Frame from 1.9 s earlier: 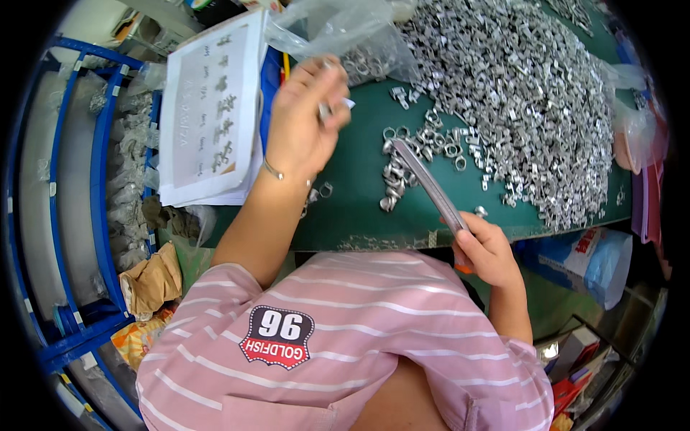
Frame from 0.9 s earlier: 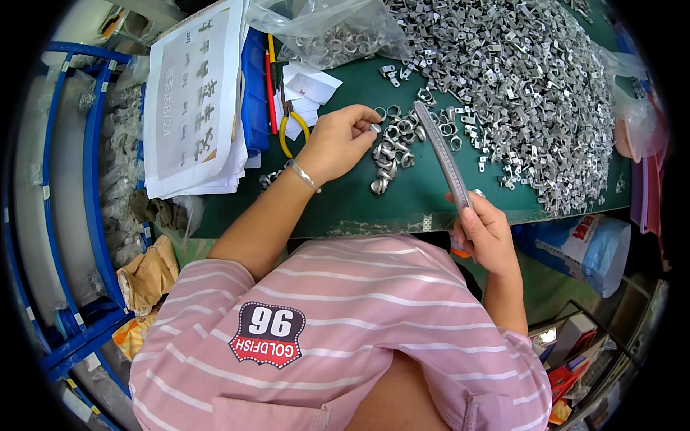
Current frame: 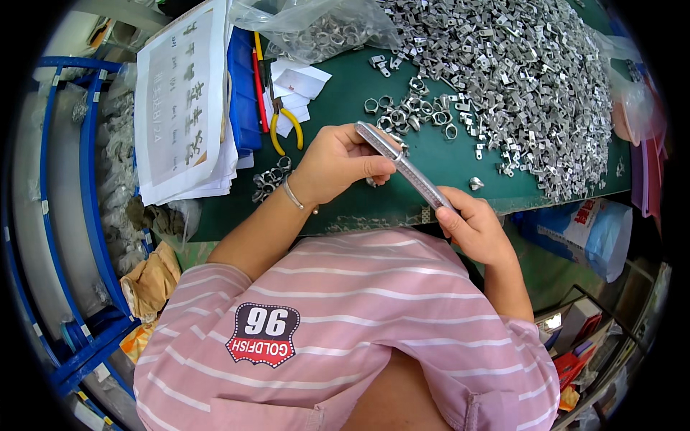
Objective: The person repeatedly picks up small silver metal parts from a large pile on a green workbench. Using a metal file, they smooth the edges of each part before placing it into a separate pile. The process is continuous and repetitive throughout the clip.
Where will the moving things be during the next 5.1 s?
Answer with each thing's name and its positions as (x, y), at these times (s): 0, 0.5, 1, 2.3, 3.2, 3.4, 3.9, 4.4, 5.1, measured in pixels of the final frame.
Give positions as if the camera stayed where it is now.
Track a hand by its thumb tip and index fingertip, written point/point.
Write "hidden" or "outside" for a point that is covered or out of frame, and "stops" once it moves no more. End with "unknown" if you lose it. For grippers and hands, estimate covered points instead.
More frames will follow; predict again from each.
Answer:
metal ring-sizing rod with orange handle: (416, 177) (442, 168) (444, 161) (445, 163) (429, 172) (423, 178) (423, 177) (425, 173) (435, 162)
silver metal ring: (400, 157) (374, 133) (348, 110) hidden (340, 123) (340, 127) (338, 126) (338, 126) (342, 139)
silver metal ring: (371, 106) (371, 106) (365, 103) (311, 106) (365, 124) (373, 129) (373, 129) (372, 128) (371, 137)
left hand: (390, 167)/(396, 148) (350, 82)/(351, 78) (357, 93)/(368, 95) (323, 81)/(333, 80) (363, 139)/(370, 110) (372, 147)/(375, 114) (376, 151)/(377, 119) (372, 146)/(375, 118) (371, 153)/(381, 126)
right hand: (439, 211)/(431, 197) (459, 202)/(445, 193) (463, 194)/(448, 186) (463, 199)/(447, 190) (453, 208)/(440, 194) (447, 210)/(439, 196) (447, 210)/(438, 196) (448, 209)/(439, 195) (449, 202)/(438, 193)

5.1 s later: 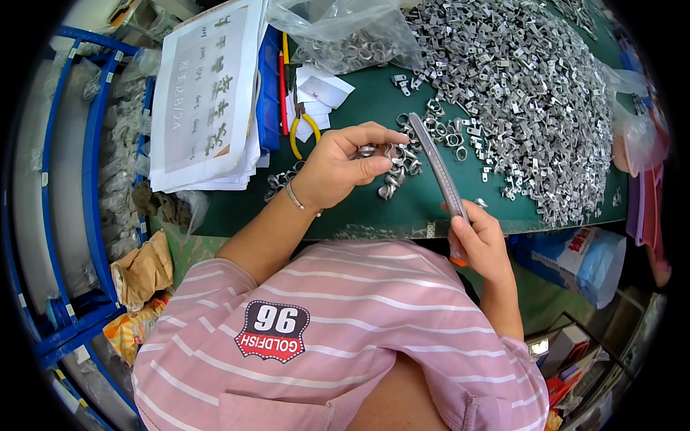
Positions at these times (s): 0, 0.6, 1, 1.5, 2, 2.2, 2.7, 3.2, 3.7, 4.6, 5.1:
metal ring-sizing rod with orange handle: (444, 181) (450, 184) (458, 186) (448, 184) (431, 194) (431, 195) (421, 200) (416, 200) (439, 192) (434, 191) (440, 190)
silver metal ring: (367, 150) (360, 164) (355, 174) (350, 184) (348, 170) (346, 172) (367, 174) hidden hidden (349, 152) hidden
silver metal ring: hidden hidden (378, 189) (381, 162) (370, 147) (369, 147) (403, 183) hidden hidden hidden hidden
silver metal ring: hidden hidden hidden (379, 192) (379, 192) (379, 192) (379, 192) (379, 192) (381, 190) (375, 146) (306, 160)
left hand: (388, 167)/(400, 142) (292, 180)/(296, 163) (386, 196)/(381, 186) (369, 153)/(382, 152) (356, 140)/(376, 133) (356, 144)/(371, 124) (391, 181)/(393, 142) (373, 170)/(379, 152) (381, 186)/(382, 181) (374, 157)/(377, 120) (307, 165)/(309, 145)
right hand: (454, 220)/(443, 210) (458, 219)/(447, 211) (463, 223)/(453, 214) (455, 222)/(446, 214) (444, 232)/(438, 222) (443, 233)/(438, 223) (437, 236)/(433, 219) (437, 236)/(429, 223) (452, 228)/(443, 216) stops

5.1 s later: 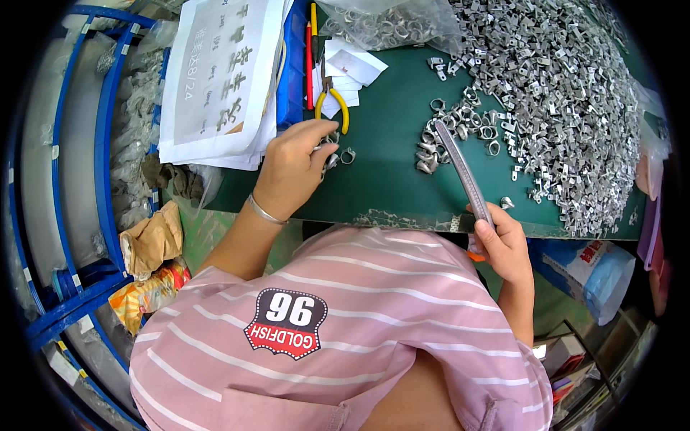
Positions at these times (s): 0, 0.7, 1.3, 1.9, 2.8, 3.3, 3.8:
metal ring-sizing rod with orange handle: (469, 183) (483, 183) (473, 182) (455, 186) (466, 182) (472, 181) (462, 187)
silver metal ring: hidden hidden hidden (374, 150) (350, 118) (389, 148) (380, 134)
silver metal ring: hidden hidden (392, 144) (395, 124) (357, 92) hidden hidden
silver metal ring: hidden hidden hidden (415, 147) (415, 147) (420, 147) (424, 131)
left hand: (332, 143)/(335, 122) (417, 163)/(420, 153) (414, 155)/(407, 126) (384, 101)/(409, 121) (353, 77)/(370, 77) (416, 158)/(415, 150) (414, 140)/(421, 118)

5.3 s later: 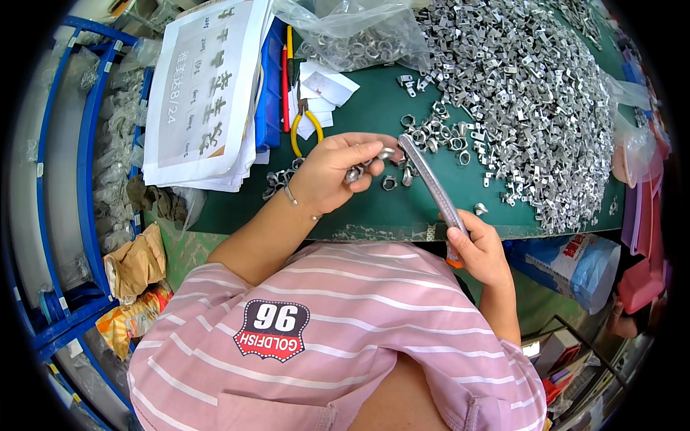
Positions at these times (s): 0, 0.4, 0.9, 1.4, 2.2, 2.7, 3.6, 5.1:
metal ring-sizing rod with orange handle: (438, 194) (426, 198) (421, 201) (451, 187) (431, 196) (417, 203) (458, 189) (442, 192)
silver metal ring: (354, 173) (371, 172) (373, 168) (367, 158) (358, 140) (363, 170) hidden hidden
silver metal ring: (384, 154) (415, 176) (407, 174) hidden hidden hidden hidden hidden
silver metal ring: hidden hidden hidden hidden (391, 142) (397, 178) hidden hidden
silver metal ring: (389, 182) (389, 182) (389, 182) (389, 182) (389, 182) (389, 182) (389, 182) (386, 138)
left hand: (373, 140)/(392, 140) (400, 178)/(398, 150) (401, 169)/(403, 159) (399, 166)/(394, 155) (386, 143)/(387, 127) (396, 199)/(399, 168) outside (362, 127)/(388, 123)
right hand: (449, 231)/(442, 219) (439, 235)/(433, 223) (437, 236)/(430, 224) (460, 222)/(453, 211) (448, 233)/(440, 222) (436, 236)/(430, 223) (465, 231)/(457, 217) (452, 230)/(446, 217)

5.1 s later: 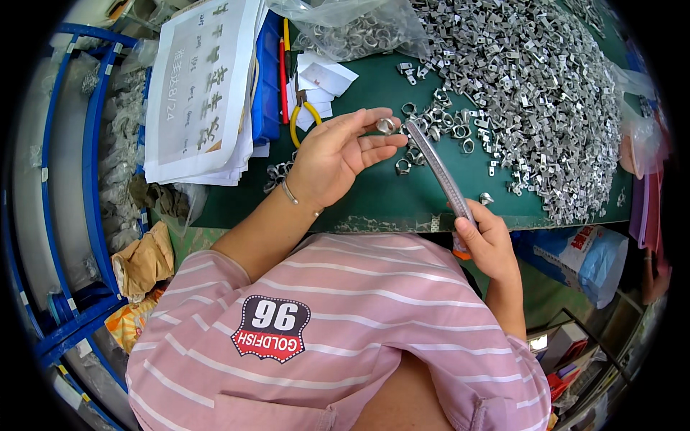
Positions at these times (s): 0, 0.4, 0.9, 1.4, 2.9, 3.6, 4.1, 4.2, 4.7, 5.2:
metal ring-sizing rod with orange handle: (446, 181) (439, 186) (432, 190) (436, 191) (455, 178) (439, 180) (470, 169) (470, 169) (433, 190) (445, 188)
silver metal ring: hidden hidden hidden hidden hidden (417, 172) (430, 180) (431, 173) (417, 164) (379, 102)
left hand: (361, 116)/(388, 111) (367, 126)/(385, 117) (380, 144)/(388, 119) (384, 148)/(384, 109) (400, 158)/(404, 151) (350, 107)/(354, 96) (429, 191)/(431, 177) (432, 181)/(429, 174) (409, 171)/(411, 128) (369, 104)/(380, 99)
right hand: (457, 221)/(451, 208) (452, 223)/(448, 211) (446, 227)/(442, 213) (450, 229)/(446, 214) (464, 218)/(456, 204) (450, 218)/(444, 205) (474, 206)/(464, 194) (474, 208)/(464, 197) (446, 225)/(443, 210) (458, 223)/(449, 213)

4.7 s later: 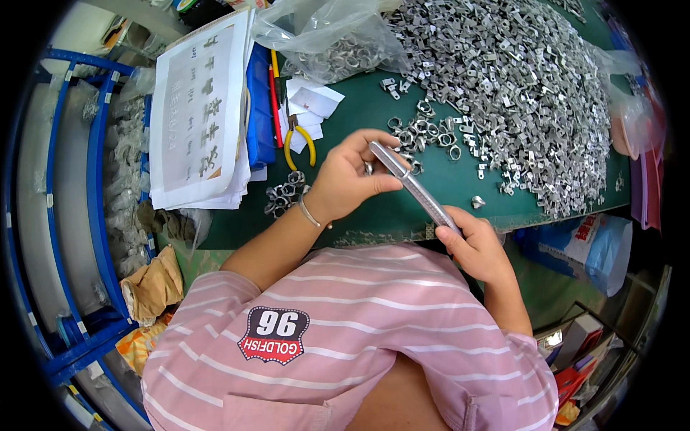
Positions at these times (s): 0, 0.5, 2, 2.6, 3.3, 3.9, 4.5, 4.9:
metal ring-sizing rod with orange handle: (424, 198) (436, 196) (437, 194) (435, 196) (435, 191) (433, 191) (437, 189) (465, 176)
silver metal ring: (405, 176) (364, 120) hidden hidden hidden hidden hidden hidden
left hand: (397, 183)/(396, 142) (353, 123)/(363, 118) (360, 130)/(376, 125) (392, 157)/(393, 131) (355, 123)/(375, 116) (354, 122)/(374, 113) (309, 166)/(310, 158) (399, 171)/(398, 162)
right hand: (439, 231)/(436, 217) (451, 229)/(442, 220) (449, 226)/(443, 216) (448, 228)/(442, 215) (449, 225)/(442, 214) (449, 225)/(441, 214) (452, 223)/(444, 215) (469, 210)/(460, 200)

